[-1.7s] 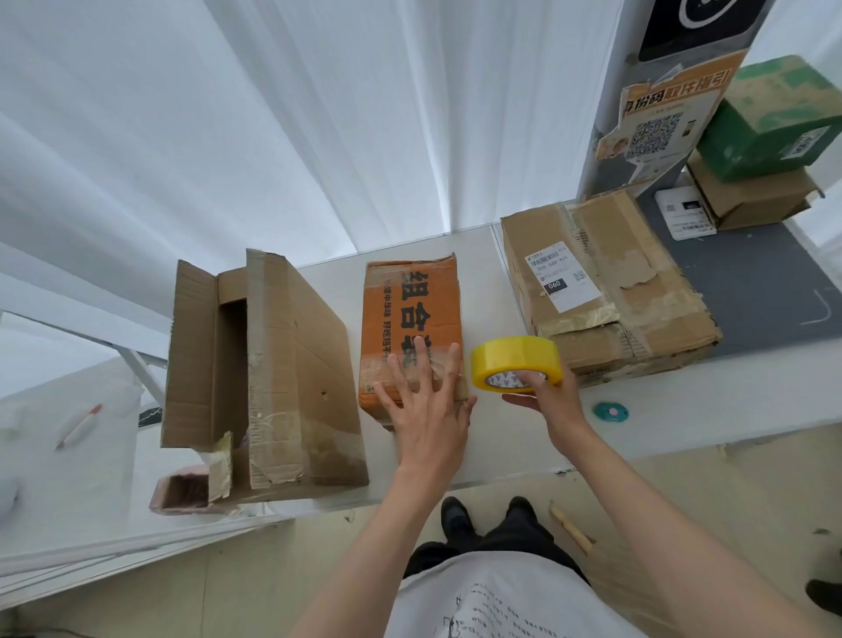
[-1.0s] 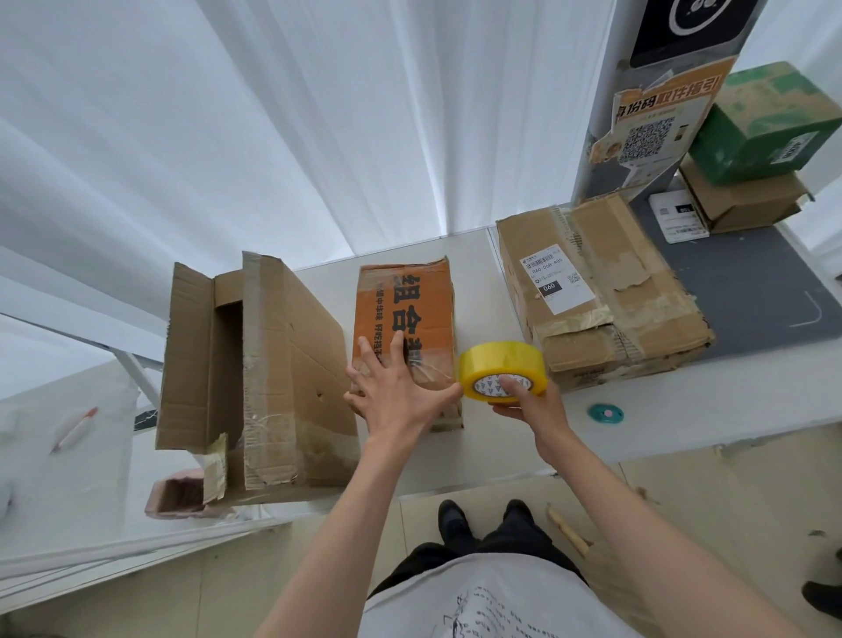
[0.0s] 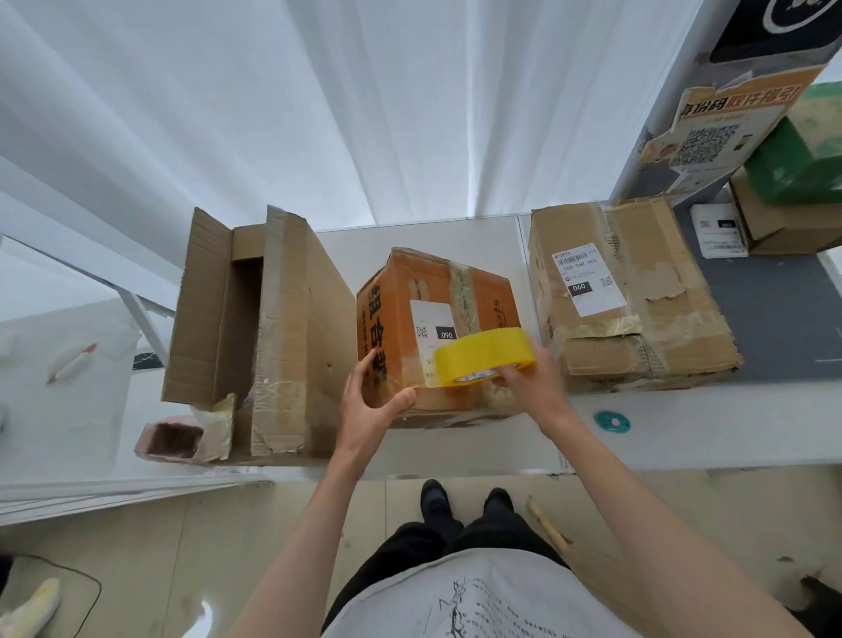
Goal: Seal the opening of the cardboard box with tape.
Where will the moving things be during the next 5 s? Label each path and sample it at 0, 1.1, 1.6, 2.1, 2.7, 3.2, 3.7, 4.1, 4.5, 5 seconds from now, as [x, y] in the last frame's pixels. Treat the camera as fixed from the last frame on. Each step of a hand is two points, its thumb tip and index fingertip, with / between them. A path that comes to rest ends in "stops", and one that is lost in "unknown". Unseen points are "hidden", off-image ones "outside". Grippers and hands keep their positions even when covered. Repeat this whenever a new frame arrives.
orange cardboard box: [441, 335] [445, 343] [440, 351] [440, 353] [442, 357] [443, 356] [442, 357] [431, 356] stops
yellow tape roll: [484, 357] [480, 370] [462, 376] [451, 377] [527, 364] [549, 372] [543, 375] [533, 386] [530, 393] [529, 394]
left hand: [417, 389]/[378, 346] [390, 372]/[382, 375] [398, 392]/[362, 363] [441, 420]/[414, 383] [456, 446]/[410, 387] [473, 436]/[426, 377] [467, 427]/[445, 375] [454, 429]/[428, 371] [459, 430]/[429, 366] [469, 432]/[430, 366]
right hand: [497, 360]/[495, 346] [499, 366]/[503, 362] [479, 375]/[496, 372] [470, 377]/[480, 358] [553, 366]/[550, 344] [577, 374]/[573, 346] [574, 377]/[567, 344] [555, 388]/[558, 360] [538, 397]/[554, 372] [518, 402]/[517, 390]

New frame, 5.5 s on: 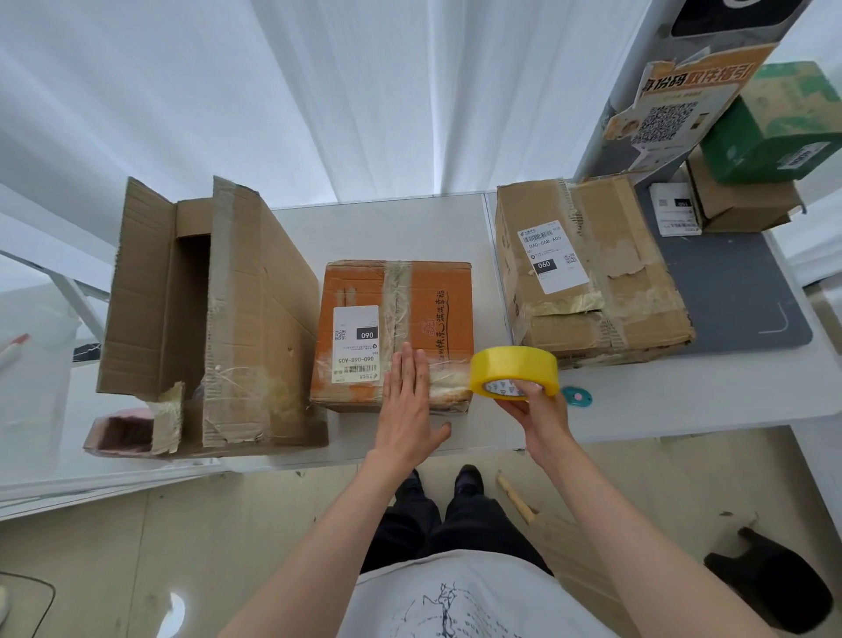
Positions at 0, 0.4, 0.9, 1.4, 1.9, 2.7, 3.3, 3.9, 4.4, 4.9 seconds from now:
yellow tape roll: [514, 372] [518, 380] [509, 391] [509, 388] [509, 388] [511, 388] [517, 385] stops
small teal cutter: [576, 396] [576, 396] [576, 396] [576, 396] [568, 405] [520, 401] [486, 381] [509, 444] [529, 399] [529, 399]
left hand: [451, 422]/[417, 350] [450, 431]/[439, 353] [448, 433]/[436, 355] [449, 433]/[435, 355] [451, 432]/[436, 355] [537, 380]/[516, 375] [530, 375]/[520, 375] [535, 370]/[523, 368] stops
right hand: [511, 382]/[514, 370] [518, 391]/[521, 380] [490, 400]/[489, 390] [559, 418]/[555, 404] [577, 409]/[584, 402] [516, 404]/[513, 400] [480, 375]/[491, 370] [505, 442]/[506, 437] [531, 421]/[540, 411] [471, 377]/[468, 398]

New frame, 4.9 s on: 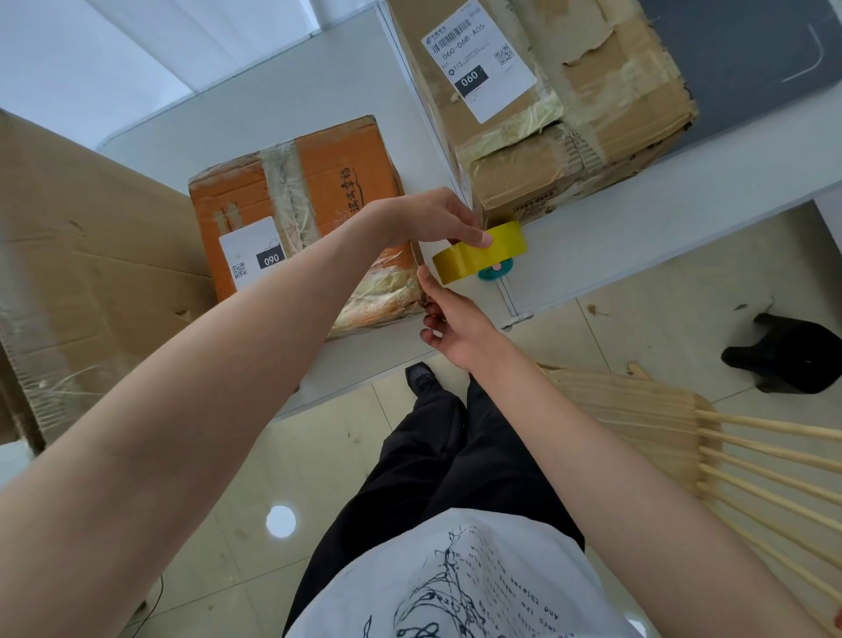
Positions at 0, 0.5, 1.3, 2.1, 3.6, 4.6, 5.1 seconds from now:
orange cardboard box: [308, 226] [308, 226] [308, 226] [308, 226] [308, 226] [307, 246] [312, 243]
yellow tape roll: [480, 251] [472, 259] [413, 228] [383, 191] [512, 284] [582, 262] [582, 262]
left hand: [492, 237]/[482, 237] [489, 250]/[481, 250] [421, 222]/[385, 151] [358, 155]/[345, 133] [424, 234]/[405, 235] [387, 337]/[340, 280] [345, 327]/[328, 278]
right hand: [417, 269]/[422, 295] [496, 306]/[525, 280] [394, 292]/[415, 252] [358, 254]/[397, 219] [506, 326]/[516, 308] [368, 280]/[410, 285] [365, 292]/[407, 279]

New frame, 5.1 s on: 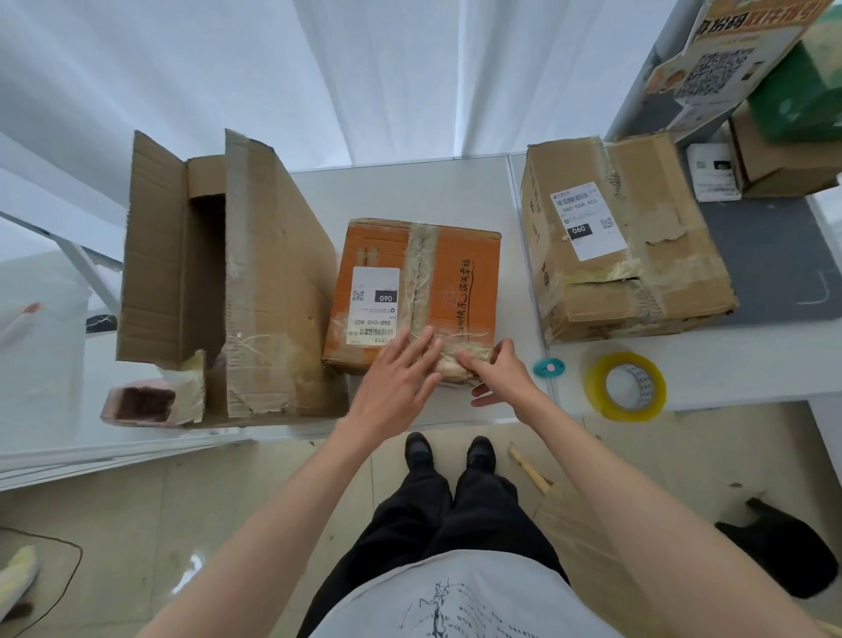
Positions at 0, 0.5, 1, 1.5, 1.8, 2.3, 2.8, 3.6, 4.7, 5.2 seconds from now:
orange cardboard box: [414, 300] [427, 301] [428, 299] stops
left hand: [441, 371]/[436, 330] [440, 355]/[365, 308] [430, 347]/[334, 318] [391, 310]/[355, 329] [379, 322]/[360, 337] [367, 324]/[354, 324] [387, 313]/[378, 276] [377, 308]/[352, 290] [376, 309]/[352, 290] [386, 305]/[352, 287]
right hand: [456, 350]/[486, 352] [460, 348]/[514, 332] [445, 338]/[512, 316] [421, 305]/[440, 262] [429, 304]/[439, 265] [496, 280]/[519, 253] [453, 294]/[466, 261] [397, 219]/[385, 189] [442, 181]/[443, 163] [507, 302]/[485, 308]

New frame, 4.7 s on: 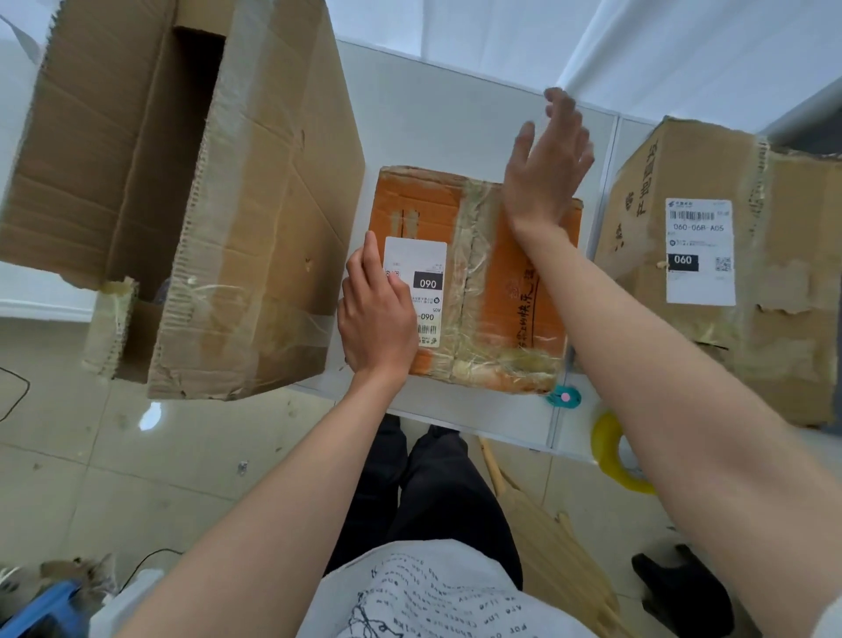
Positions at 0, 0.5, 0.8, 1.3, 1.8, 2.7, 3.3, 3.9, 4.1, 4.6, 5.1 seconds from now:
orange cardboard box: [470, 279] [467, 282] [472, 293] [508, 251] [472, 250] [472, 251] [464, 243] [440, 243] [436, 239] stops
left hand: [391, 272]/[368, 236] [405, 272]/[369, 232] [410, 282]/[381, 242] [419, 261]/[415, 233] [418, 231]/[412, 214] [417, 237]/[414, 220] [397, 250]/[389, 254] [487, 308]/[376, 185] [469, 302]/[366, 181] [456, 295]/[358, 177] [460, 289]/[358, 181]
right hand: [538, 128]/[548, 101] [553, 314]/[523, 312] [548, 331]/[521, 330] [594, 291]/[607, 260] [428, 248]/[451, 198] [539, 252]/[568, 218] [569, 266]/[539, 251] [504, 278]/[509, 262] [494, 290]/[506, 272] [494, 277]/[512, 260] [499, 312]/[484, 316]

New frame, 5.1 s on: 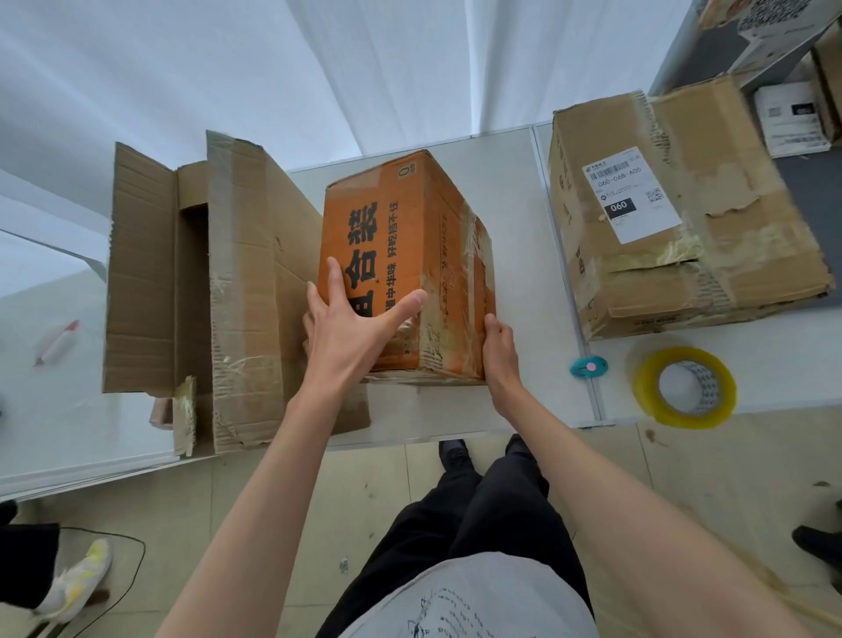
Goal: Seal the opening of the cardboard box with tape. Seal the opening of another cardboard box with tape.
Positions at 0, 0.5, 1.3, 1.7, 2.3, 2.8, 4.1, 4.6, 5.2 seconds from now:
orange cardboard box: [408, 270] [442, 286] [459, 280] [455, 236] [473, 252] [454, 171] [454, 153] stops
brown cardboard box with white label: [687, 207] [687, 207] [687, 207] [687, 207] [687, 207] [687, 207] [672, 203] [662, 205] [707, 197]
left hand: [420, 294]/[330, 254] [428, 311]/[351, 277] [464, 302]/[374, 264] [521, 297]/[434, 184] [457, 356]/[454, 284] [455, 268]/[439, 192] [705, 264]/[583, 217] [703, 262]/[576, 213] [748, 270]/[607, 192]
right hand: [490, 313]/[484, 323] [525, 303]/[534, 327] [532, 325]/[545, 314] [520, 258]/[486, 270] [515, 293]/[510, 302] [502, 204]/[499, 217] [715, 239]/[792, 191] [736, 220]/[766, 222] [803, 224]/[820, 237]

